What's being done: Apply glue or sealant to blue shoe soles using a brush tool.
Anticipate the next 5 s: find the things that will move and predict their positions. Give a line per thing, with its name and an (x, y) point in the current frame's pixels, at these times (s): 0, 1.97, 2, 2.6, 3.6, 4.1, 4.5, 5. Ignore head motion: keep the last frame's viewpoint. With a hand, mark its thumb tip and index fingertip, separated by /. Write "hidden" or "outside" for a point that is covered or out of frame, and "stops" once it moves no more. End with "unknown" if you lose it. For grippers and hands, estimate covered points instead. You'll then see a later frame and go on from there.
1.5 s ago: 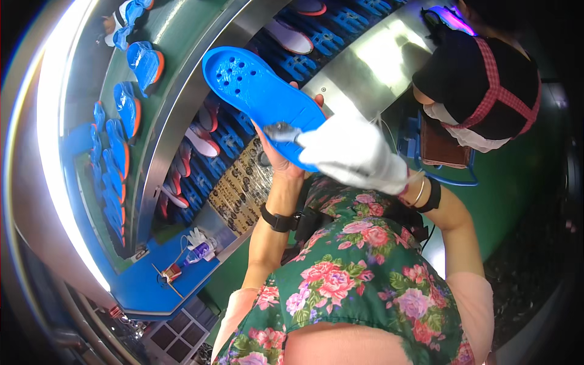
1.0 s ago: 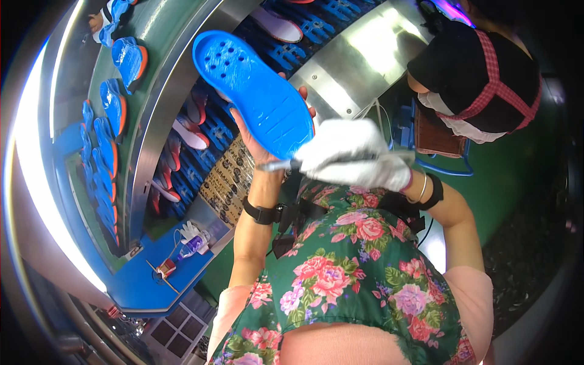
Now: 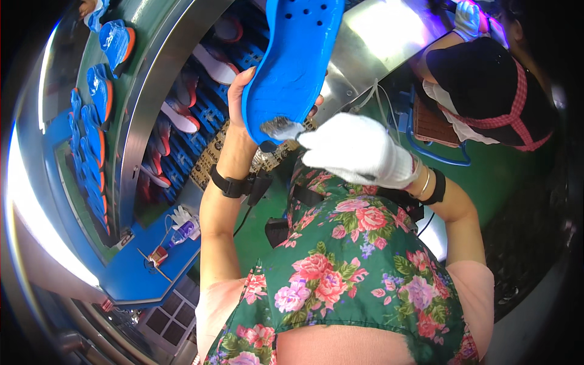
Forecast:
glue brush with feed tube: (305, 135) (352, 38) (348, 44) (384, 129) (364, 110) (368, 108) (382, 101) (417, 98)
blue shoe sole with orange edge: (292, 64) (308, 91) (307, 88) (259, 70) (150, 8) stops
blue shoe sole with orange edge: hidden hidden hidden hidden hidden outside outside (320, 51)
left hand: (238, 67)/(309, 57) (265, 92)/(328, 81) (262, 92)/(326, 80) (202, 112)/(278, 58) (154, 8)/outside outside (236, 16)/(222, 20) (308, 77)/(322, 55)
right hand: (323, 162)/(310, 158) (366, 75)/(357, 63) (361, 83)/(351, 71) (385, 138)/(385, 129) (362, 113)/(357, 106) (365, 113)/(360, 104) (382, 106)/(379, 97) (423, 109)/(426, 98)

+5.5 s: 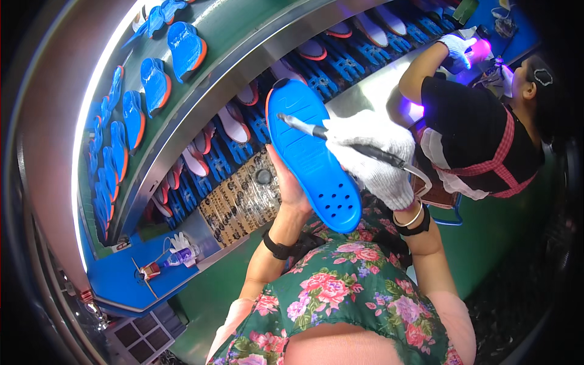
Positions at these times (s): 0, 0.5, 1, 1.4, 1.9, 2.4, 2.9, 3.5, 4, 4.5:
glue brush with feed tube: (328, 135) (308, 156) (313, 139) (312, 162) (316, 188) (329, 176) (321, 211) (321, 212) (344, 170) (361, 181)
blue shoe sole with orange edge: (310, 155) (305, 162) (301, 163) (300, 150) (295, 143) (301, 146) (307, 158) (316, 173) (319, 172) (338, 167)
left hand: (263, 147)/(310, 124) (266, 159)/(310, 136) (256, 155)/(311, 129) (251, 156)/(296, 136) (250, 150)/(307, 145) (250, 150)/(305, 142) (255, 145)/(305, 137) (271, 140)/(320, 150) (293, 162)/(317, 154) (293, 167)/(327, 158)
right hand: (336, 147)/(333, 132) (318, 166)/(307, 154) (327, 163)/(322, 151) (319, 185)/(310, 178) (329, 201)/(322, 193) (337, 194)/(332, 186) (332, 220)/(325, 216) (331, 224)/(327, 221) (344, 175)/(342, 166) (359, 187)/(359, 178)

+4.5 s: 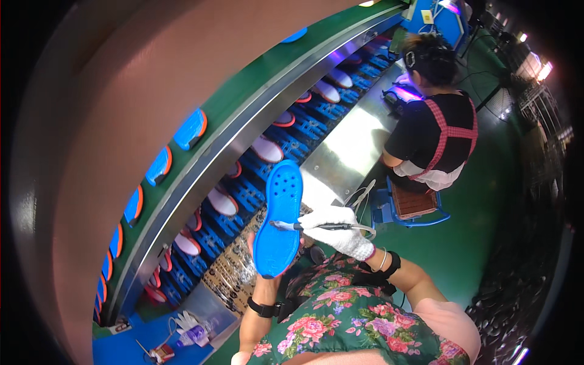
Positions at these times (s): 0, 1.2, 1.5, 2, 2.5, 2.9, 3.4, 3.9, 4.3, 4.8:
glue brush with feed tube: (308, 225) (294, 188) (294, 205) (284, 218) (290, 242) (306, 241) (308, 255) (320, 263) (318, 274) (317, 248)
blue shoe sole with orange edge: (279, 219) (286, 215) (276, 211) (260, 195) (258, 197) (271, 205) (295, 211) (312, 215) (308, 216) (294, 203)
left hand: (246, 232)/(277, 214) (264, 230)/(296, 209) (256, 220)/(284, 200) (243, 212)/(279, 188) (232, 215)/(278, 188) (246, 218)/(290, 200) (258, 217)/(303, 207) (275, 217)/(313, 214) (272, 217)/(312, 211) (263, 205)/(306, 197)
right hand: (309, 232)/(305, 223) (303, 208)/(298, 196) (301, 217)/(296, 206) (293, 237)/(284, 229) (299, 249)/(292, 241) (308, 251)/(306, 248) (322, 271)/(313, 267) (335, 280)/(325, 280) (334, 287)/(323, 289) (325, 253)/(323, 249)

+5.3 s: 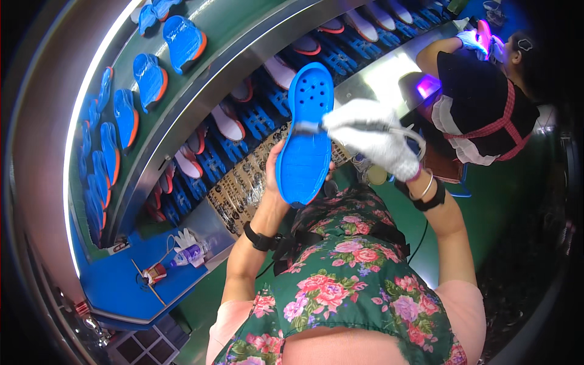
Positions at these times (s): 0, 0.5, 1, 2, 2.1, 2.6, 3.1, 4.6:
glue brush with feed tube: (330, 126) (393, 120) (380, 129) (392, 126) (398, 124) (431, 93) (428, 115) (391, 109)
blue shoe sole with orange edge: (306, 137) (285, 83) (226, 6) stops
blue shoe sole with orange edge: hidden outside outside outside outside (344, 42) (393, 121) (362, 104)
left hand: (279, 138)/(322, 133) (234, 118)/(296, 79) (204, 28)/(239, 3) outside outside (330, 74)/(327, 61) (323, 117)/(365, 105) (308, 108)/(339, 98)
right hand: (336, 136)/(332, 126) (402, 131)/(399, 124) (380, 133)/(378, 127) (394, 128)/(389, 121) (399, 127)/(394, 120) (436, 100)/(429, 89) (427, 124)/(429, 110) (396, 122)/(395, 109)

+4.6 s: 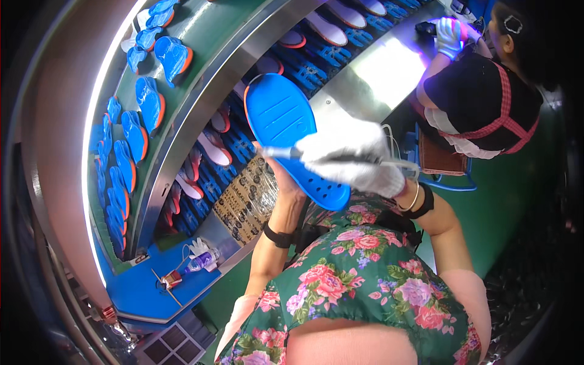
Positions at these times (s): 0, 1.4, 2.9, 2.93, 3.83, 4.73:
glue brush with feed tube: (305, 153) (339, 214) (350, 125) (350, 123) (346, 108) (334, 151)
blue shoe sole with orange edge: (292, 141) (284, 139) (316, 130) (316, 130) (319, 134) (291, 110)
left hand: (255, 146)/(290, 124) (241, 139)/(305, 120) (278, 136)/(325, 124) (279, 137)/(326, 124) (292, 146)/(322, 125) (271, 127)/(317, 103)
right hand: (315, 163)/(307, 154) (347, 217)/(340, 213) (354, 137)/(353, 130) (354, 136)/(353, 129) (354, 127)/(347, 110) (339, 174)/(329, 165)

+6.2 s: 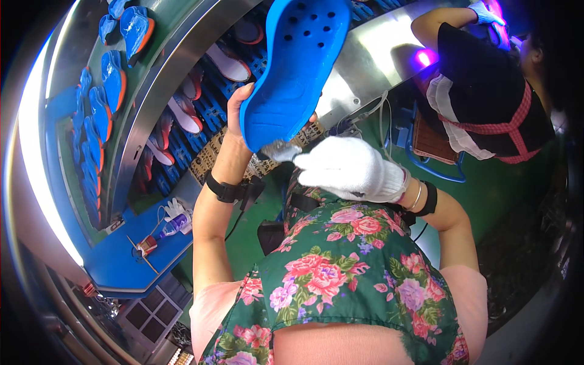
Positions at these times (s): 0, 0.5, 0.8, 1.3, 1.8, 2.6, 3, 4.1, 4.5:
glue brush with feed tube: (303, 156) (308, 137) (323, 107) (316, 134) (344, 97) (348, 120) (354, 125) (344, 116) (340, 109)
blue shoe sole with orange edge: (292, 73) (285, 66) (289, 72) (267, 78) outside outside stops
blue shoe sole with orange edge: hidden hidden hidden outside outside outside outside (300, 105) (307, 125)
left hand: (242, 81)/(306, 76) (234, 74)/(308, 64) (252, 75)/(300, 70) (224, 95)/(287, 75) (158, 24)/outside outside outside (261, 121)/(297, 86) (255, 124)/(297, 93)
right hand: (316, 182)/(305, 179) (316, 150)/(314, 143) (332, 117)/(328, 107) (328, 145)/(327, 140) (345, 101)/(341, 94) (347, 123)/(344, 117) (352, 129)/(349, 122) (354, 124)/(352, 107) (340, 127)/(339, 112)

